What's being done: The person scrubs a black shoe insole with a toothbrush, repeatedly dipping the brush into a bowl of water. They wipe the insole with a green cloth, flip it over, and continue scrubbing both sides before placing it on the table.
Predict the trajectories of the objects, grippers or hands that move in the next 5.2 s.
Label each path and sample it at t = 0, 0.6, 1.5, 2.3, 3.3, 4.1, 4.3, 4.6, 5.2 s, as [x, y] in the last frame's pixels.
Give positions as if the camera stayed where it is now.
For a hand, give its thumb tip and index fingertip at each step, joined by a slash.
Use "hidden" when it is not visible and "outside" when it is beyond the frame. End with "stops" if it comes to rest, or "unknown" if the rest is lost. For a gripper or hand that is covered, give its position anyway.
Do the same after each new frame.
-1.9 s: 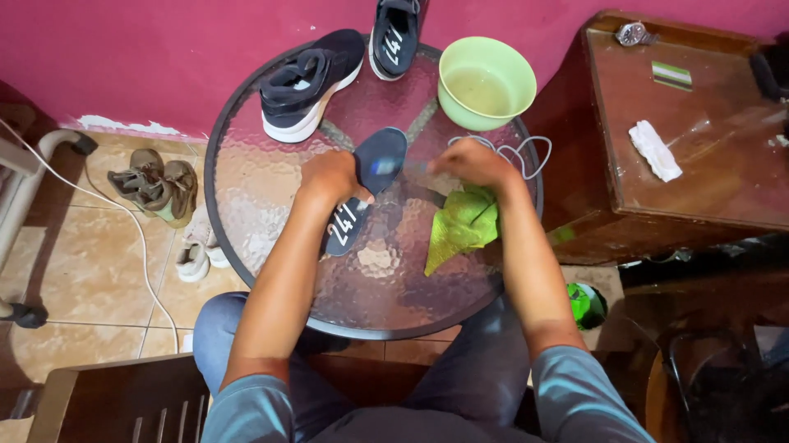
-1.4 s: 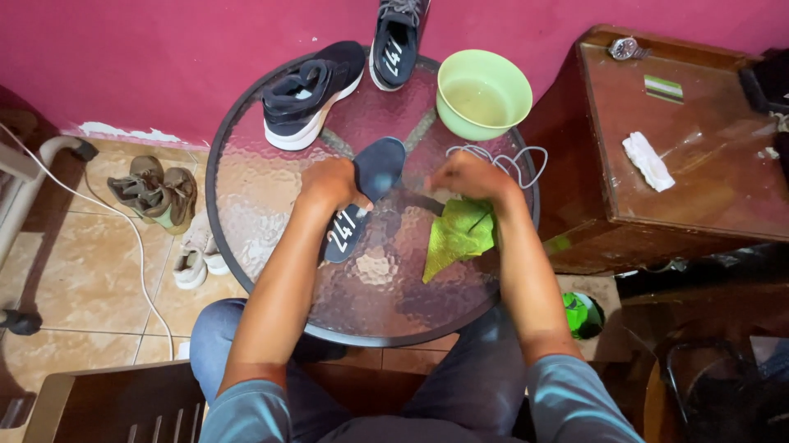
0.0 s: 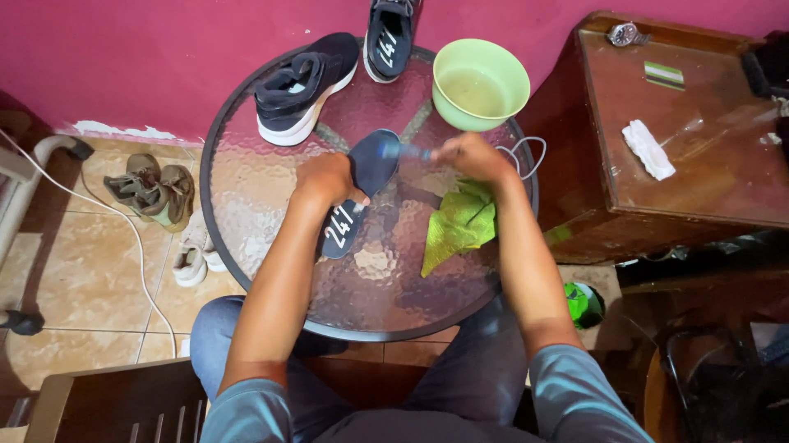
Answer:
black insole marked 247: [359, 192] [360, 192] [367, 187] [369, 186] [366, 188] [358, 176] [357, 175] [357, 167] [360, 159]
blue toothbrush: [417, 153] [510, 73] [505, 96] [503, 106] [497, 101] [409, 147] [403, 154] [405, 151] [401, 139]
left hand: [369, 202]/[341, 177] [371, 196]/[357, 187] [391, 159]/[374, 158] [390, 156]/[374, 155] [379, 168]/[363, 166] [357, 204]/[351, 176] [356, 203]/[351, 174] [353, 210]/[346, 166] [341, 199]/[332, 170]
right hand: [430, 161]/[427, 167] [513, 111]/[521, 92] [513, 100]/[523, 99] [519, 100]/[532, 80] [513, 102]/[509, 98] [435, 163]/[420, 140] [420, 169]/[405, 154] [409, 163]/[402, 156] [412, 152]/[405, 146]

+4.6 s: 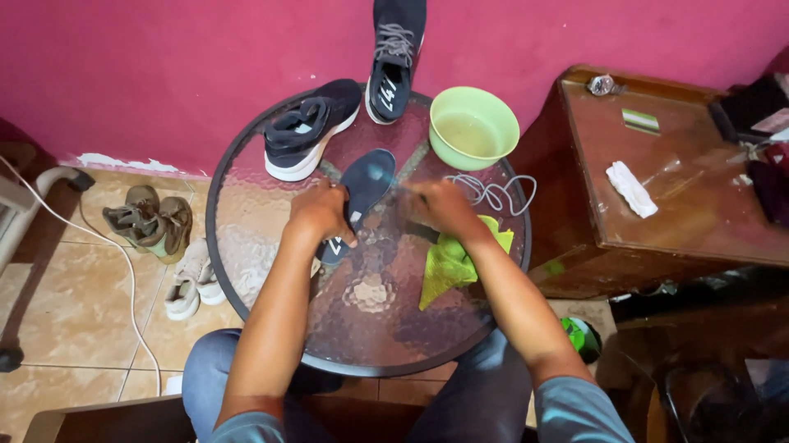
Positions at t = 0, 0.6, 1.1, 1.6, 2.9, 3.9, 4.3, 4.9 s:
blue toothbrush: [402, 188] [399, 177] [365, 208] [393, 178] [374, 196] [384, 208] [379, 218] [375, 218]
left hand: [352, 244]/[346, 202] [340, 234]/[332, 206] [337, 236]/[325, 212] [339, 234]/[319, 207] [337, 235]/[307, 211] [342, 232]/[312, 211] [342, 233]/[312, 213] [342, 230]/[314, 217]
right hand: [406, 200]/[400, 193] [409, 189]/[402, 184] [382, 223]/[367, 216] [405, 198]/[400, 189] [395, 214]/[380, 206] [397, 221]/[393, 221] [392, 229]/[387, 227] [392, 229]/[382, 225]

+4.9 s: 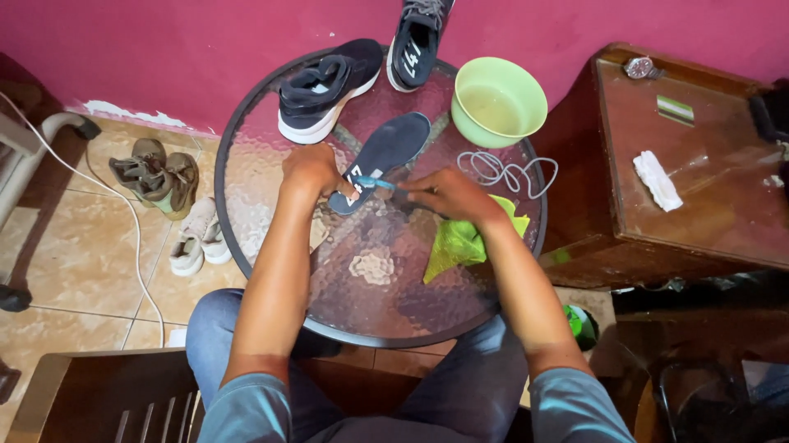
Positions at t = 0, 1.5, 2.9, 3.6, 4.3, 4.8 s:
blue toothbrush: [390, 186] [408, 179] [419, 163] [404, 188] [413, 172] [406, 183]
left hand: [355, 196]/[326, 181] [370, 200]/[345, 181] [367, 208]/[356, 202] stops
right hand: [405, 199]/[396, 194] [426, 195]/[415, 185] [436, 179]/[431, 173] [416, 198]/[408, 187] [431, 185]/[425, 176] [420, 193]/[411, 185]

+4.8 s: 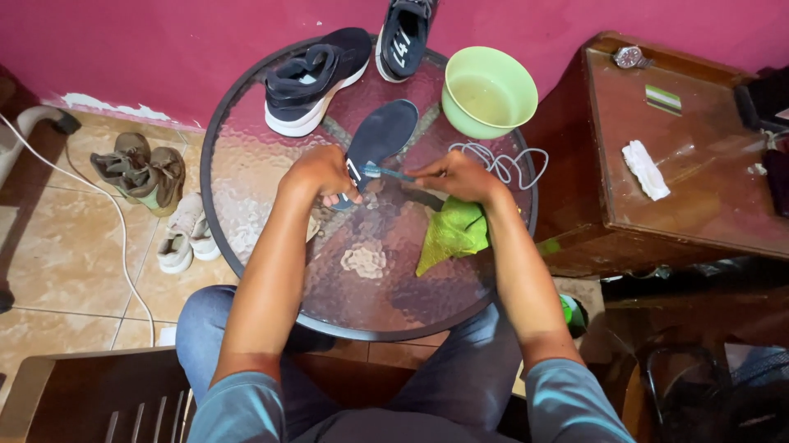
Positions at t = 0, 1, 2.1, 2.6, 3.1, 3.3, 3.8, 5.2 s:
blue toothbrush: [398, 175] [402, 162] [406, 161] [404, 170] [405, 166] [404, 169] [401, 174] [395, 179]
left hand: [359, 202]/[348, 196] [359, 203]/[347, 196] [362, 190]/[367, 148] stops
right hand: [412, 185]/[403, 176] [420, 175]/[412, 168] [423, 174]/[418, 170] [425, 178]/[415, 171] [422, 177]/[412, 168] [422, 186]/[410, 177] [424, 200]/[410, 184] [417, 198]/[404, 188]

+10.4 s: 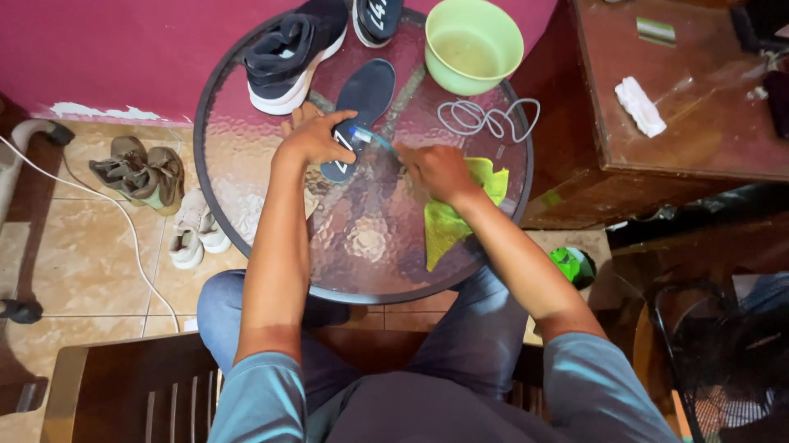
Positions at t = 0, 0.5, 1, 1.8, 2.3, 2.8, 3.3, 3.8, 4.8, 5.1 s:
black insole marked 247: [356, 119] [356, 123] [359, 121] [375, 113] [374, 114] [371, 119] [372, 118] [373, 119] [380, 125] [380, 117]
blue toothbrush: [382, 143] [385, 148] [401, 122] [384, 82] [382, 85] [380, 85] [380, 82] [380, 84] [382, 82] [393, 63]
left hand: [355, 163]/[357, 107] [355, 165]/[356, 114] [360, 165]/[362, 118] [361, 161]/[362, 150] [362, 164]/[369, 141] [364, 141]/[359, 140] [366, 139]/[359, 131] [363, 142]/[352, 145] [368, 141]/[365, 128] [366, 169]/[346, 161]
right hand: [408, 166]/[401, 160] [410, 170]/[405, 167] [418, 140]/[413, 133] [397, 99]/[402, 94] [394, 102]/[397, 99] [396, 103]/[397, 99] [395, 100]/[398, 98] [395, 102]/[397, 102] [396, 99]/[399, 101] [410, 89]/[408, 94]

